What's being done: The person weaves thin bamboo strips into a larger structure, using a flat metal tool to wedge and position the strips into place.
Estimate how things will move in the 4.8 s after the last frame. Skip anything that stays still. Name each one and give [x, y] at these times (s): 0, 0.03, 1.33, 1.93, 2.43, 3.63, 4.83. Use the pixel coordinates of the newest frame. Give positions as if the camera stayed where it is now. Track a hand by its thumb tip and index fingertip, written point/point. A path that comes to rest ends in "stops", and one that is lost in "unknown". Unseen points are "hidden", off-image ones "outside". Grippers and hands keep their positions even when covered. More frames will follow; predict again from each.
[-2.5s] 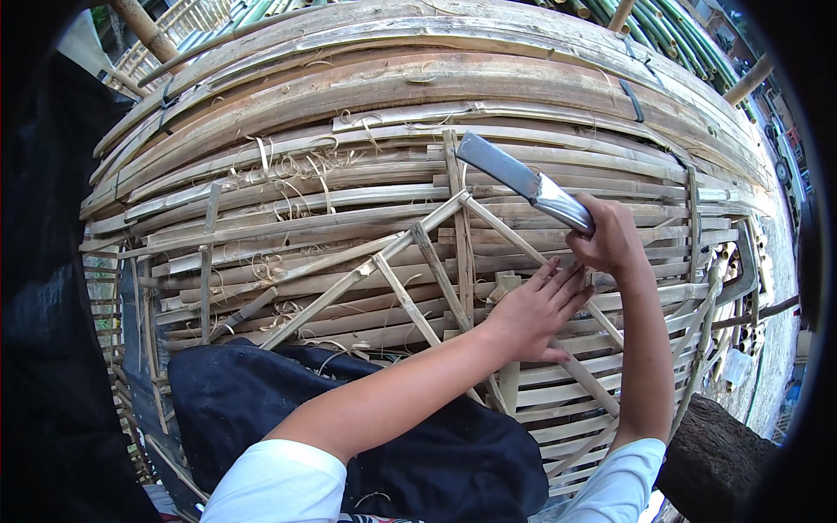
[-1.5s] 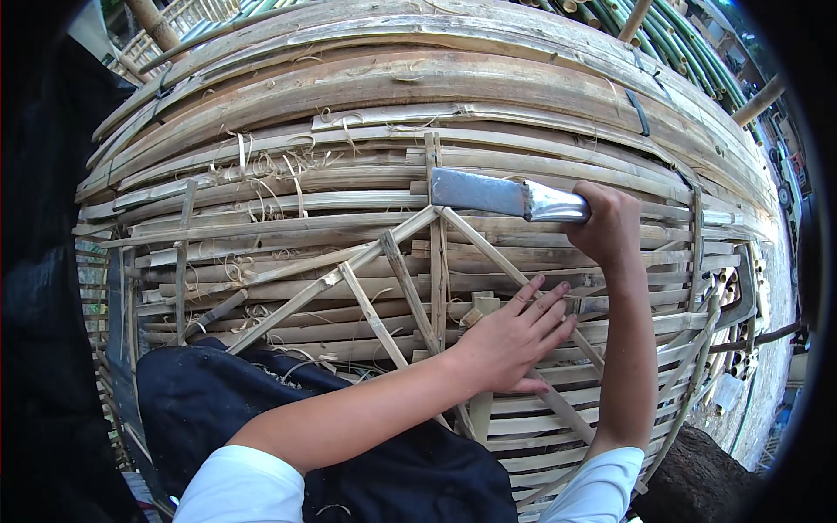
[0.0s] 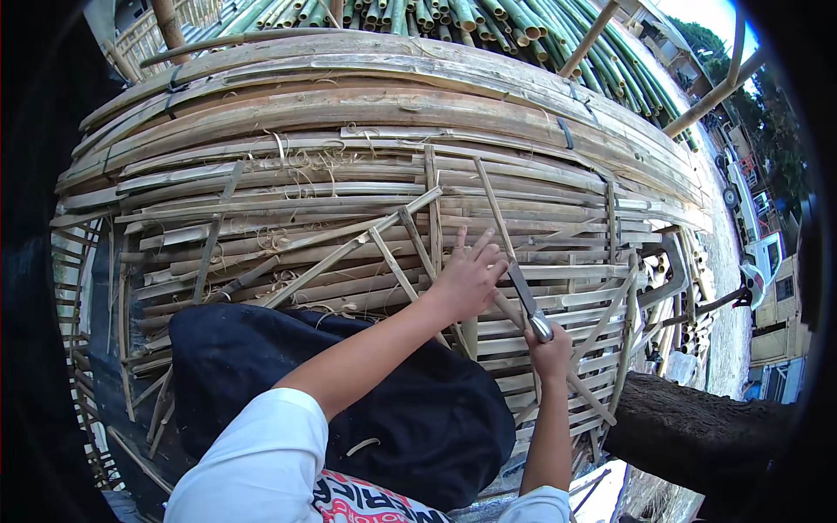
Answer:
flat metal knife: [527, 301] [533, 301] [414, 352] [415, 368] [410, 357] [415, 355] [424, 364]
thin bamboo strip: [513, 261] [515, 264] [376, 335] [388, 330] [388, 316] [392, 316] [402, 319]
left hand: [491, 285]/[501, 261] [485, 294]/[494, 268] [353, 319]/[350, 296] [390, 337]/[396, 296] [389, 321]/[389, 281] [391, 308]/[387, 332] [402, 315]/[401, 337]
right hand: [527, 336]/[540, 330] [529, 336]/[542, 330] [352, 368]/[363, 374] [363, 374]/[369, 380] [361, 364]/[367, 372] [362, 367]/[373, 375] [373, 381]/[386, 384]

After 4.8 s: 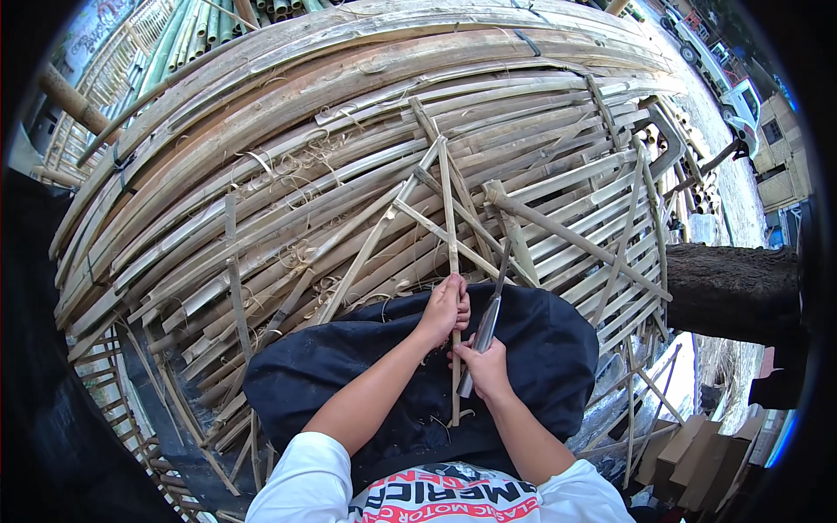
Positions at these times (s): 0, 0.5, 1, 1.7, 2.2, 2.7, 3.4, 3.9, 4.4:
flat metal knife: [493, 309] [491, 309] [494, 306] [493, 306] [495, 315] [493, 315] [509, 245] [482, 183] [482, 182]
left hand: [455, 271]/[463, 293] [454, 270]/[462, 294] [454, 385]/[433, 383] [474, 484]/[471, 480] [458, 270]/[440, 265] [462, 261]/[466, 275] stops
right hand: [454, 346]/[466, 343] [455, 344]/[465, 341] [454, 347]/[465, 343] [455, 349]/[468, 341] [454, 361]/[465, 356] [451, 359]/[466, 357] [495, 281]/[507, 276] [491, 226]/[496, 193] [491, 223]/[495, 193]

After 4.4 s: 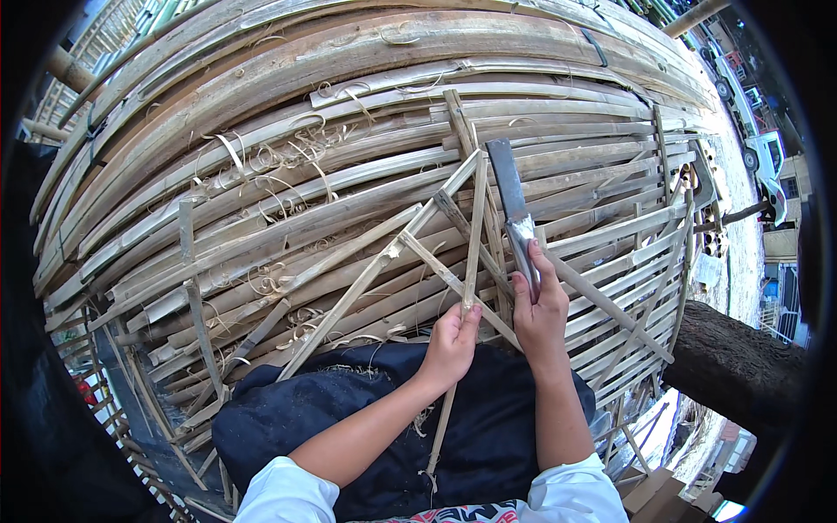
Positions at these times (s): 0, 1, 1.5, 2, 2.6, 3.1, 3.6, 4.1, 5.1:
flat metal knife: [518, 220] [520, 217] [529, 215] [525, 213] [539, 216] [518, 210] [502, 218] [550, 210] [512, 96]
right hand: [518, 274]/[532, 239] [522, 277]/[533, 252] [521, 276]/[536, 251] [523, 273]/[536, 245] [524, 276]/[536, 250] [524, 271]/[533, 240] [514, 276]/[527, 245] [538, 271]/[557, 242] [494, 159]/[512, 147]

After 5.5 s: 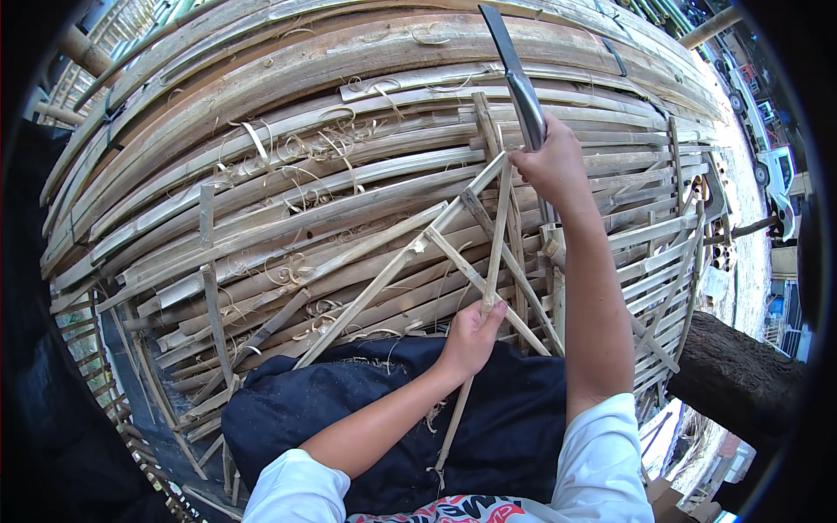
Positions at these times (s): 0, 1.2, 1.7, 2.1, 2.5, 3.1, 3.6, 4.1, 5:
flat metal knife: [521, 89] [509, 96] [525, 95] [521, 94] [530, 112] [564, 210] [524, 219] [523, 212] [517, 209]
thin bamboo strip: [488, 303] [484, 294] [485, 291] [485, 286] [481, 290] [469, 299] [471, 302] stops
left hand: [500, 301]/[502, 315] [508, 176]/[496, 154] [506, 170]/[499, 151] [502, 163]/[496, 154] [500, 163]/[496, 159] [486, 157]/[480, 158] [483, 161]/[479, 158] [489, 161]/[484, 160] [485, 163]/[481, 166]
right hand: [514, 153]/[525, 128] [511, 151]/[511, 137] [504, 154]/[521, 142] [503, 153]/[512, 135] [516, 163]/[534, 157] [565, 266]/[567, 245] [522, 272]/[534, 233] [515, 267]/[531, 233] [511, 263]/[525, 227]

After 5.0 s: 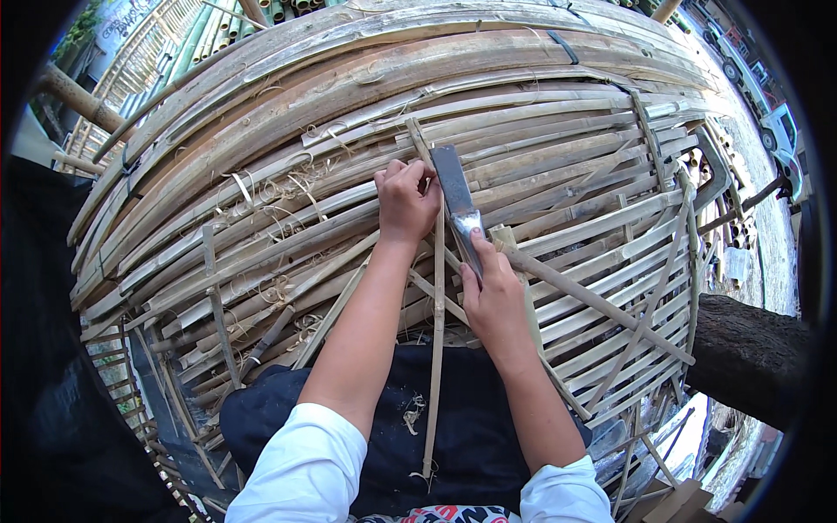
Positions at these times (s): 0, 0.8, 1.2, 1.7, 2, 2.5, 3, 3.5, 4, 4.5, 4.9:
flat metal knife: [464, 214] [462, 211] [463, 210] [465, 214] [474, 210] [479, 207] [482, 201] [484, 197] [470, 203] [467, 206] [472, 198]
right hand: [466, 267]/[473, 230] [466, 263]/[473, 225] [465, 262]/[472, 221] [465, 264]/[474, 226] [470, 262]/[476, 227] [476, 259]/[483, 224] [479, 255]/[486, 220] [478, 254]/[483, 216] [472, 254]/[476, 218] [472, 255]/[476, 219] [468, 249]/[478, 215]

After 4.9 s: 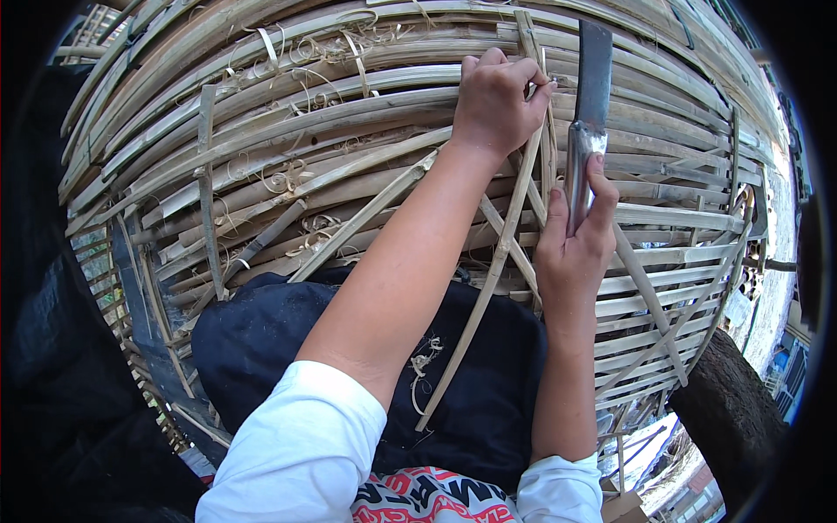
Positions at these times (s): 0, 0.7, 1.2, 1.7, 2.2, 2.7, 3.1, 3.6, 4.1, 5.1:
flat metal knife: [587, 131] [581, 119] [572, 120] [561, 127] [572, 127] [575, 121] [564, 120] [563, 127] [565, 127] [579, 123]
right hand: [561, 189]/[590, 153] [555, 181]/[580, 142] [557, 180]/[577, 145] [551, 191]/[565, 158] [559, 185]/[578, 150] [560, 183]/[580, 148] [555, 178]/[567, 145] [556, 181]/[572, 150] [552, 186]/[569, 153] [558, 185]/[584, 147]

